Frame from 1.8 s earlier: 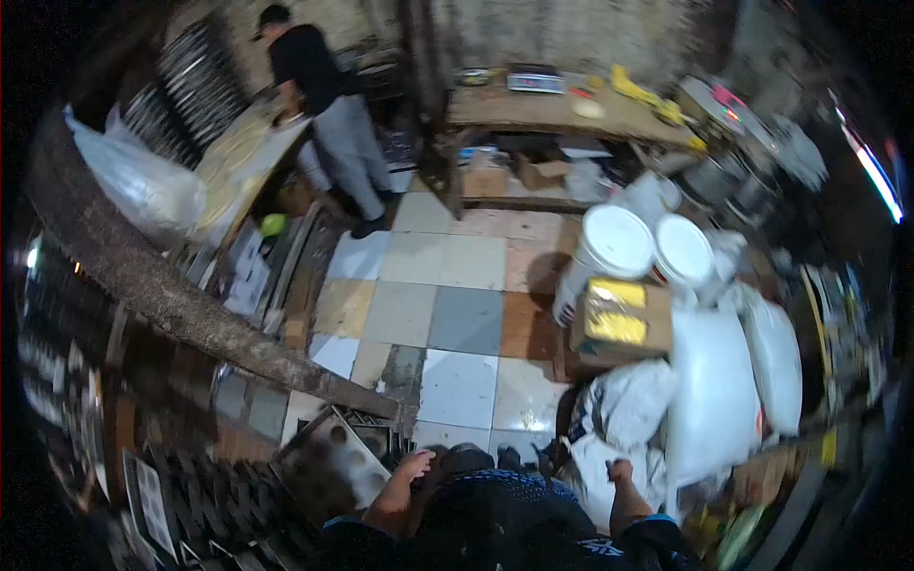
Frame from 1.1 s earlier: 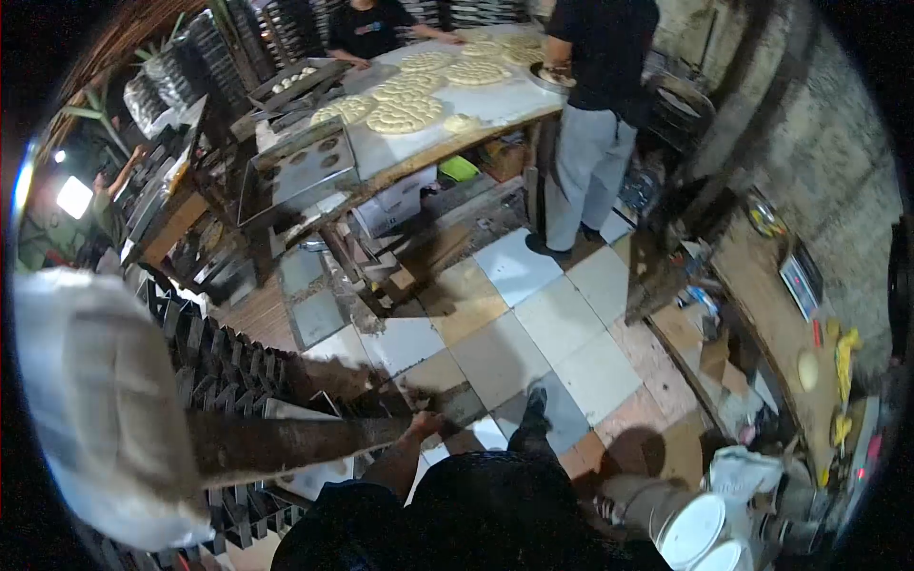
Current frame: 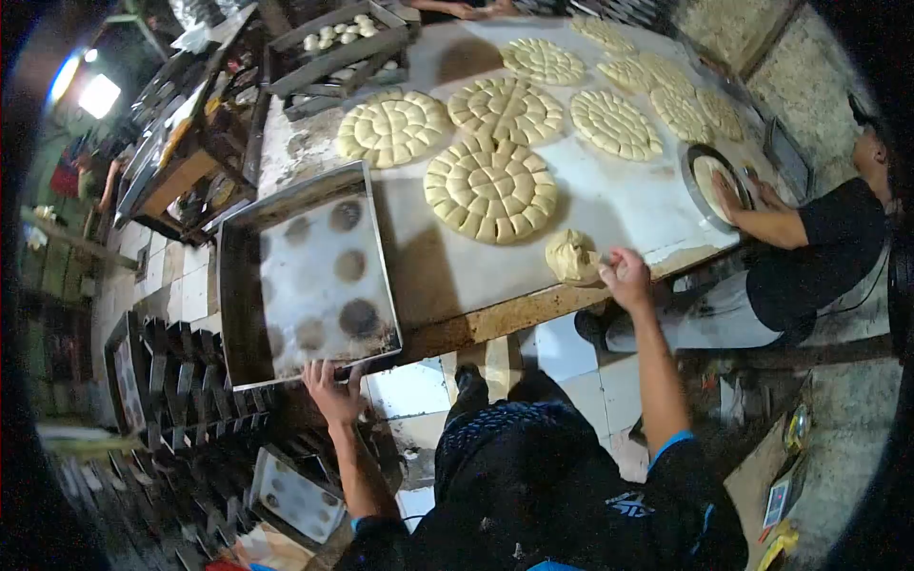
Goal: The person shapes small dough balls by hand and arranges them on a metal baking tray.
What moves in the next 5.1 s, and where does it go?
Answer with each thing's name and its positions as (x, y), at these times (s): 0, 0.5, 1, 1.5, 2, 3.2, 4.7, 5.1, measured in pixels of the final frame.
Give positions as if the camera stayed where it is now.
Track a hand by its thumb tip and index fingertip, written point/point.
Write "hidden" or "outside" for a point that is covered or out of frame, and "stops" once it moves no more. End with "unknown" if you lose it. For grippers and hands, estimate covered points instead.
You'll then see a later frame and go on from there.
irregular dough lump: (571, 257) (572, 251) (547, 175) (528, 268) (499, 291) (403, 205) stops
left hand: (353, 365)/(334, 361) (404, 264)/(371, 245) (576, 176)/(553, 157) (517, 284)/(454, 223) (496, 331)/(492, 319) (489, 313)/(468, 272) (484, 258)/(475, 251) (464, 263)/(455, 253)
right hand: (599, 269)/(607, 252) (593, 261)/(587, 240) (622, 136)/(594, 127) (489, 274)/(489, 244) (485, 274)/(497, 262) (503, 242)/(485, 251) (577, 235)/(580, 224) (574, 205)/(577, 201)

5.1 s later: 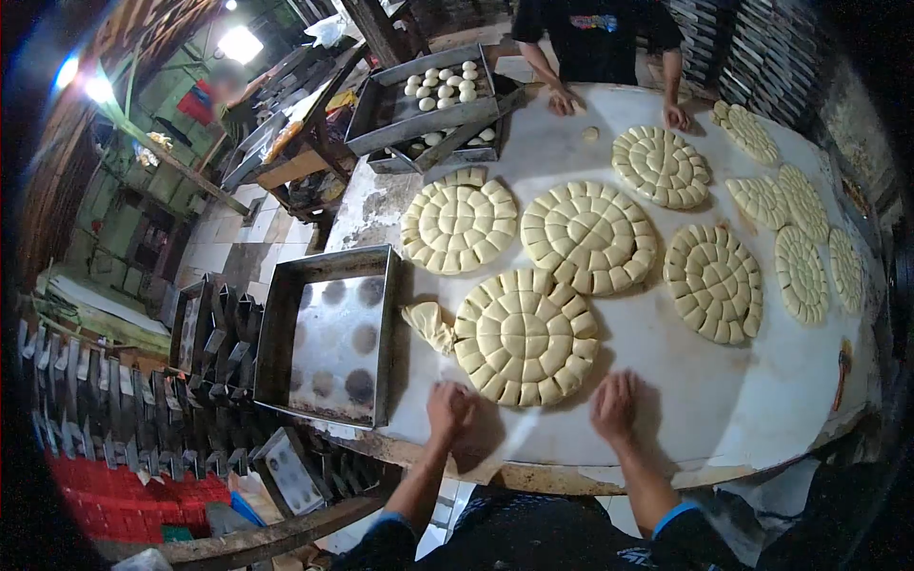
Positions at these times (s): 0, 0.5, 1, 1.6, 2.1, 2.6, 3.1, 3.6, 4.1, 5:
small dough ball: hidden hidden hidden (318, 467) (359, 456) (393, 444) (423, 434) (324, 453) hidden hidden
small dough ball: hidden (610, 389) hidden hidden hidden hidden (504, 447) (460, 431) (414, 411) hidden
left hand: (465, 402)/(461, 390) (460, 418)/(455, 400) (354, 429)/(345, 399) (311, 481)/(342, 463) (430, 420)/(424, 410) (438, 398)/(435, 392) (426, 445)/(427, 415) (322, 456)/(326, 460) (410, 420)/(408, 402) (468, 437)/(467, 412)
right hand: (601, 392)/(606, 388) (607, 385)/(608, 382) (364, 416)/(376, 413) (423, 319)/(434, 317) (628, 422)/(632, 418) (640, 377)/(644, 375) (498, 423)/(497, 427) (384, 383)/(391, 384) (407, 393)/(409, 391) (622, 430)/(628, 429)

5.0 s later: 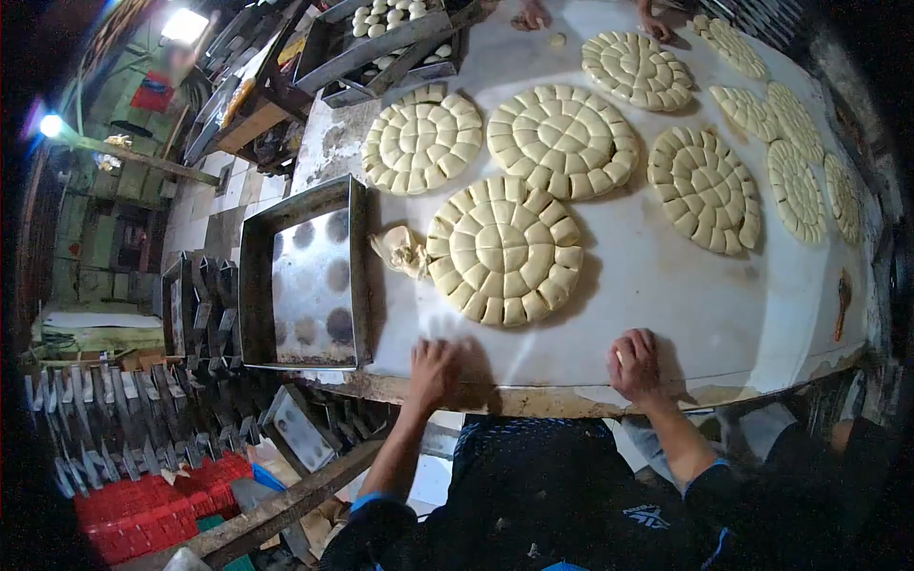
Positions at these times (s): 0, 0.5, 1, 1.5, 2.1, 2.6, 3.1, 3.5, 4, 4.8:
irregular dough lump: (401, 250) (401, 250) (401, 250) (401, 250) (401, 250) (401, 250) (401, 250) (401, 250) (392, 244) (521, 218)
small dough ball: hidden hidden hidden hidden hidden (606, 354) (466, 352) (349, 343) stops
left hand: (456, 364)/(450, 338) (424, 356)/(426, 343) (411, 369)/(414, 346) (333, 365)/(335, 363) (443, 373)/(433, 357) (446, 362)/(446, 354) (408, 385)/(413, 362) (327, 353)/(322, 328) (315, 327)/(300, 305) (491, 267)/(479, 211)
right hand: (616, 346)/(623, 345) (628, 319)/(630, 314) (567, 315)/(568, 318) (334, 338)/(343, 341) (559, 320)/(568, 316) (599, 351)/(601, 344) (599, 340)/(601, 338) (316, 360)/(311, 345) (401, 263)/(403, 242) (478, 238)/(483, 233)

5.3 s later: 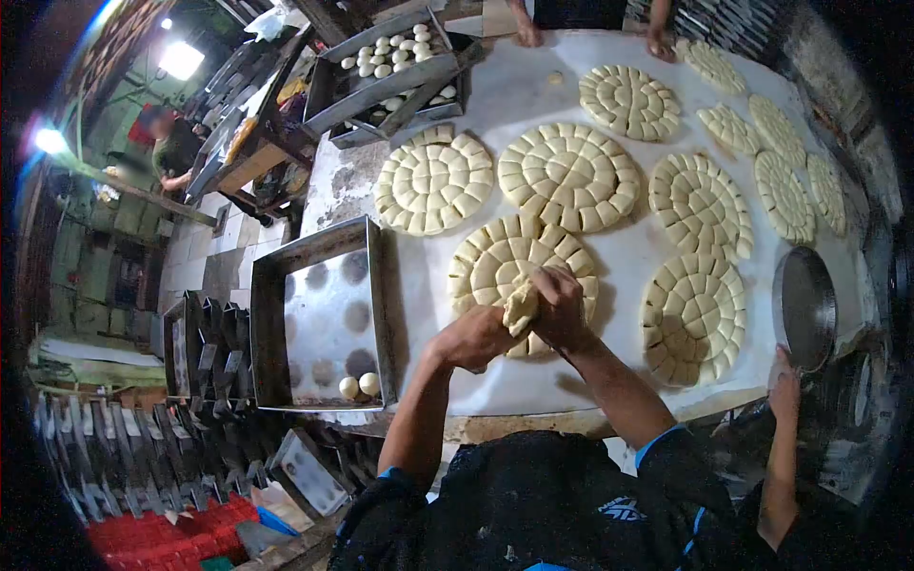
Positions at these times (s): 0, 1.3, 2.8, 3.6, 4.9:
irregular dough lump: (520, 308) (423, 284) stops
small dough ball: hidden (473, 435) hidden hidden (608, 376)
left hand: (519, 336)/(508, 335) (441, 464)/(442, 447) (481, 390)/(479, 382) (412, 411)/(411, 372) (461, 393)/(460, 386)
right hand: (518, 292)/(524, 271) (423, 461)/(439, 448) (580, 388)/(585, 381) (436, 395)/(442, 396) (605, 367)/(609, 363)

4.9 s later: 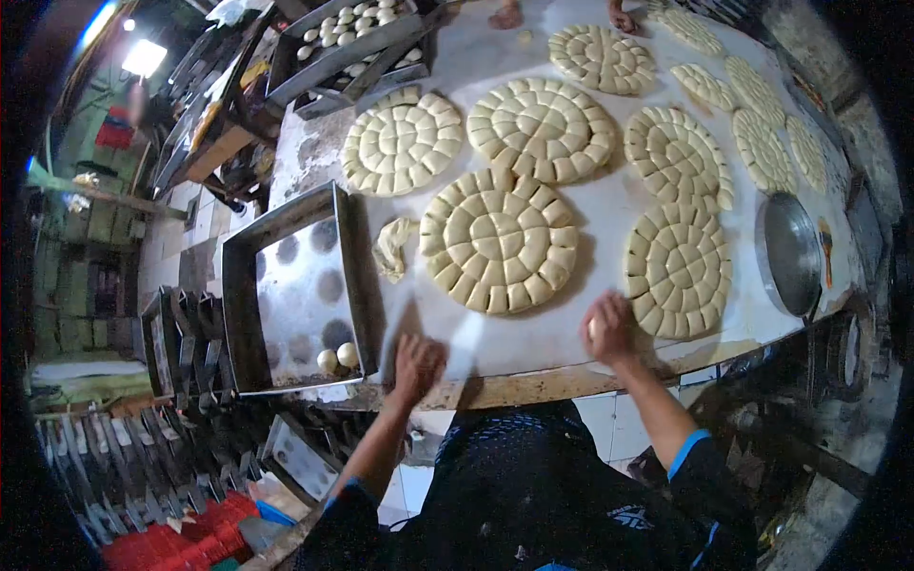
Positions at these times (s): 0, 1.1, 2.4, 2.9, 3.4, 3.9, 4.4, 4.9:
small dough ball: (593, 330) (341, 321) stops
small dough ball: hidden hidden (436, 401) hidden hidden hidden hidden (313, 303)
small dough ball: hidden hidden (478, 370) hidden hidden hidden (482, 329) (332, 291)
left hand: (442, 356)/(440, 348) (306, 355)/(280, 326) (438, 405)/(422, 398) (439, 348)/(428, 340) (431, 320)/(421, 308) (437, 312)/(435, 297) (326, 353)/(315, 326) (310, 375)/(308, 363)
right hand: (590, 319)/(594, 314) (367, 337)/(367, 327) (456, 403)/(463, 391) (579, 341)/(590, 332) (577, 309)/(581, 301) (562, 294)/(568, 292) (443, 336)/(442, 324) (407, 409)/(401, 400)

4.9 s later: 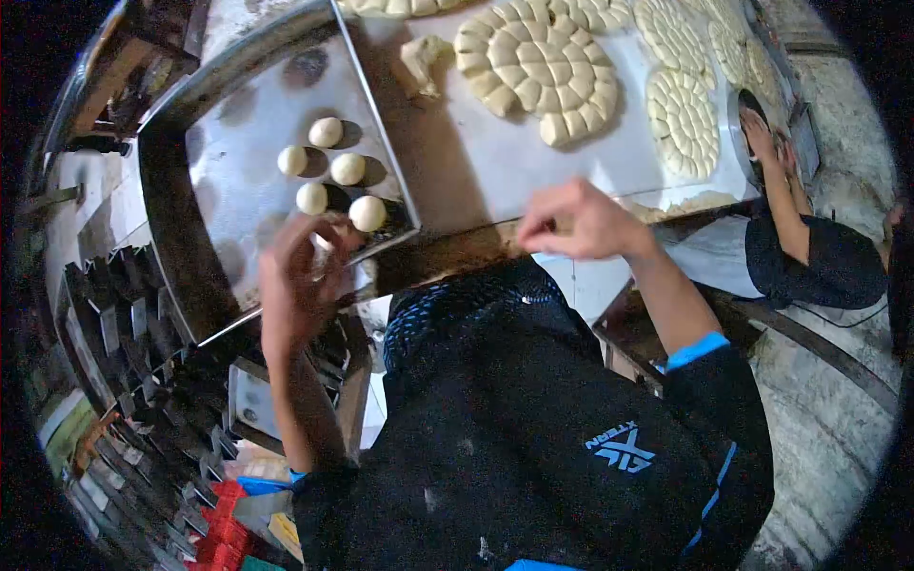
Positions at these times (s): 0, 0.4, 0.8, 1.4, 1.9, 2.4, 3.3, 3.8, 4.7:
small dough piece: hidden hidden hidden hidden hidden (552, 123) (577, 230) hidden hidden
left hand: (350, 239)/(342, 221) (575, 262)/(574, 253) (619, 299)/(614, 291) (554, 391)/(552, 377) (564, 355)/(565, 333) (567, 125)/(529, 124) (566, 236)/(559, 223) (523, 164)/(515, 145) (513, 154)/(515, 141)
right hand: (531, 245)/(519, 235) (624, 292)/(608, 275) (641, 299)/(630, 287) (592, 385)/(584, 383) (648, 256)/(629, 250) (692, 221)/(670, 216) (566, 239)/(561, 214) (636, 164)/(641, 156) (627, 123)/(632, 117)

